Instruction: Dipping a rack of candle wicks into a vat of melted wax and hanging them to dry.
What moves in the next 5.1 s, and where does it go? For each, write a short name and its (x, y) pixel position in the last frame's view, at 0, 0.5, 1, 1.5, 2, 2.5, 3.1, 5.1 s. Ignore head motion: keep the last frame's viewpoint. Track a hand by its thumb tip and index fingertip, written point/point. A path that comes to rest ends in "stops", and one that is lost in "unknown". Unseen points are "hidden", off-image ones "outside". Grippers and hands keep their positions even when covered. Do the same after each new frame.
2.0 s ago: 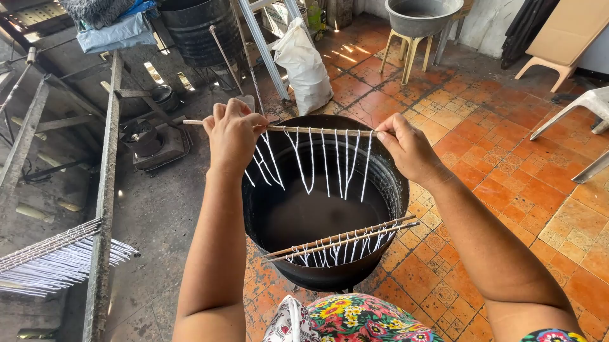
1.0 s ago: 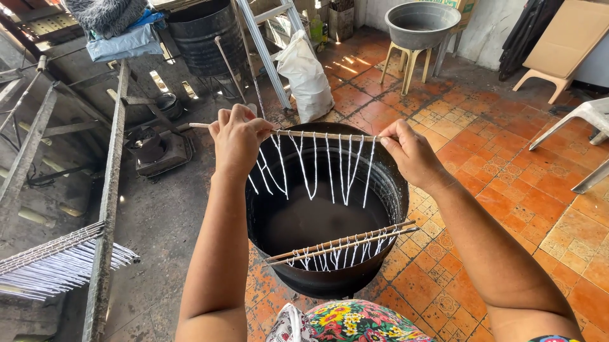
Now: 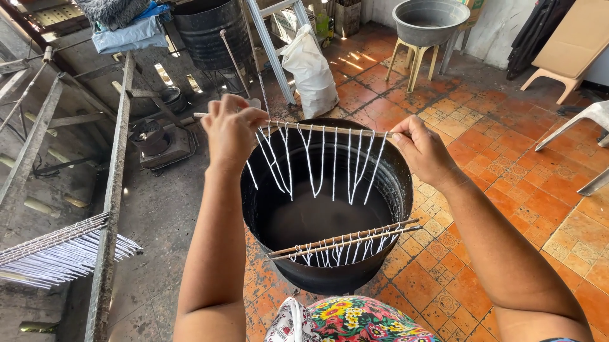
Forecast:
wooden stick with white wicks: (312, 143) (314, 137) (313, 137) (312, 136) (311, 136) (310, 136) (311, 135) outside
left hand: (261, 121)/(264, 118) (239, 129)/(255, 120) (240, 129)/(257, 117) (218, 129)/(231, 113) (224, 128)/(235, 113) (235, 128)/(248, 115) (206, 111)/(200, 96) unknown

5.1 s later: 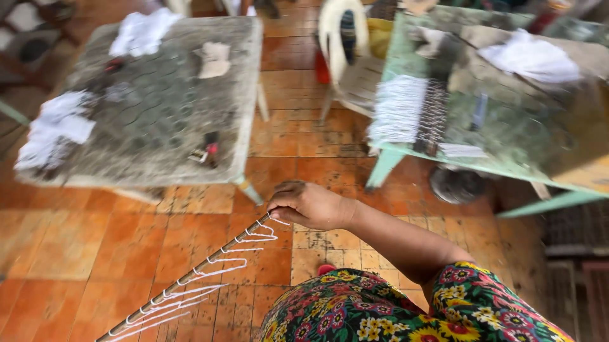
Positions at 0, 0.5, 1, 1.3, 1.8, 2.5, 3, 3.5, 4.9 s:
wooden stick with white wicks: (190, 283) (272, 194) (433, 189) (516, 195) outside outside outside outside hidden
knife: (480, 110) (480, 110) (480, 110) (480, 110) (480, 110) (492, 111) (438, 225) outside outside
right hand: (268, 217)/(271, 215) (376, 194)/(375, 195) (551, 260)/(546, 253) outside outside outside outside outside unknown

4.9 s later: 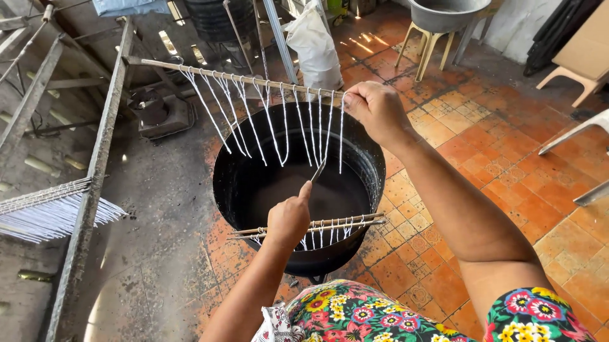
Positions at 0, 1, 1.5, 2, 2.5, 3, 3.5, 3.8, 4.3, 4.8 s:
wooden stick with white wicks: (249, 95) (278, 90) (284, 90) (290, 95) (283, 83) (287, 85) (286, 89) (284, 86) stops
knife: (317, 174) (294, 137) (291, 169) (290, 108) (292, 163) (260, 127) (265, 106) (273, 148) (268, 183) (257, 138)
left hand: (299, 207)/(307, 183) (277, 174)/(284, 151) (279, 199)/(282, 181) (271, 145)/(276, 123) (278, 188)/(284, 171) (250, 167)/(247, 142) (250, 143)/(252, 119) (262, 176)/(264, 158) (256, 203)/(261, 192) (248, 171)/(247, 154)
right hand: (345, 93)/(345, 98) (368, 80)/(366, 82) (372, 81)/(372, 83) (375, 86)/(373, 88) (375, 73)/(374, 76) (376, 74)/(375, 78) (375, 78)/(374, 81) (376, 74)/(375, 75) (380, 75)/(379, 78) (380, 74)/(380, 78)

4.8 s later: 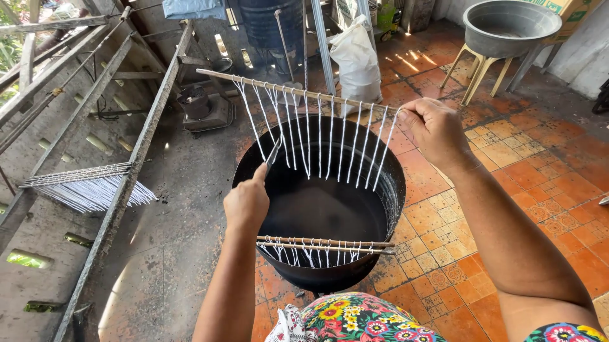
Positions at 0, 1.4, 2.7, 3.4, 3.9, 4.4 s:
wooden stick with white wicks: (304, 106) (308, 107) (316, 124) (315, 125) (318, 126) (321, 144)
knife: (273, 154) (285, 183) (239, 137) (258, 158) (264, 205) (204, 115)
left hand: (260, 185)/(262, 168) (273, 203)/(278, 189) (229, 178)/(228, 154) (245, 183)/(250, 165) (255, 219)/(260, 208) (228, 155)/(240, 139)
right hand: (401, 109)/(401, 113) (405, 106)/(405, 108) (406, 120)/(405, 124) (406, 120)/(407, 122) (408, 121)/(407, 124) (411, 143)/(410, 142)

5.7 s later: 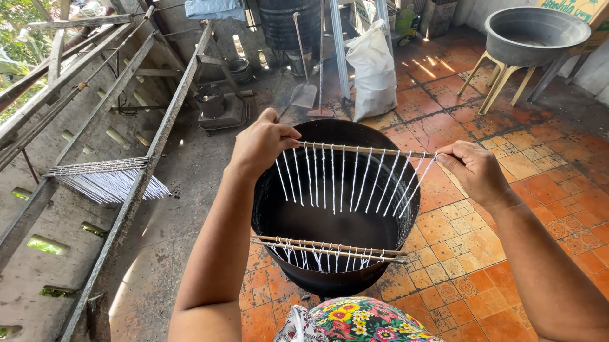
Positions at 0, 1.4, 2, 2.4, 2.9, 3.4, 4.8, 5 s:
wooden stick with white wicks: (344, 160) (348, 160) (350, 160) (359, 170) (345, 161) (331, 169) (26, 318) (26, 310)
knife: (284, 110) (347, 105) (351, 96) (421, 93) hidden hidden hidden hidden
left hand: (298, 145)/(297, 137) (349, 146)/(344, 145) (334, 148)/(333, 147) (397, 146)/(399, 141) (376, 135)/(375, 121) (283, 164)/(278, 151) outside outside
right hand: (441, 156)/(437, 156) (447, 156)/(444, 155) (447, 150)/(444, 155) (443, 150)/(441, 153) (435, 144)/(433, 147) (431, 138)/(428, 139) (163, 224)/(166, 223) (147, 221)/(146, 219)

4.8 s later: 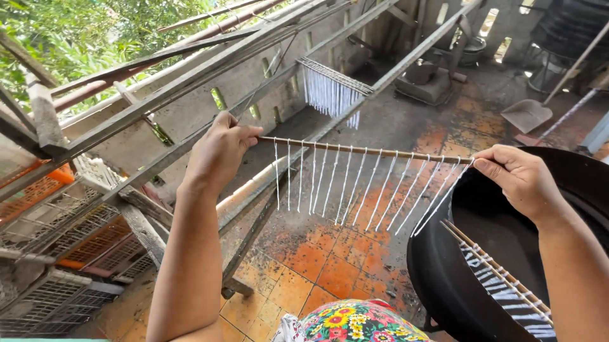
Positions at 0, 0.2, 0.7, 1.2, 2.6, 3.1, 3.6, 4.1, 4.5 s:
wooden stick with white wicks: (354, 163) (340, 155) (331, 108) (313, 60) (349, 5) (344, 53) (343, 67) stops
knife: hidden hidden (246, 84) (186, 58) hidden hidden (240, 164) (237, 170) (237, 165)
left hand: (251, 138)/(259, 133) (242, 136)/(247, 138) (259, 100)/(255, 104) (218, 81)/(210, 72) unknown
right hand: (478, 164)/(474, 165) (447, 150)/(440, 147) (408, 98)/(410, 102) (385, 46)/(384, 52) (389, 15)/(391, 18) (378, 67)/(379, 67) (374, 78)/(376, 82) (371, 83)/(374, 86) (371, 84)/(372, 87)

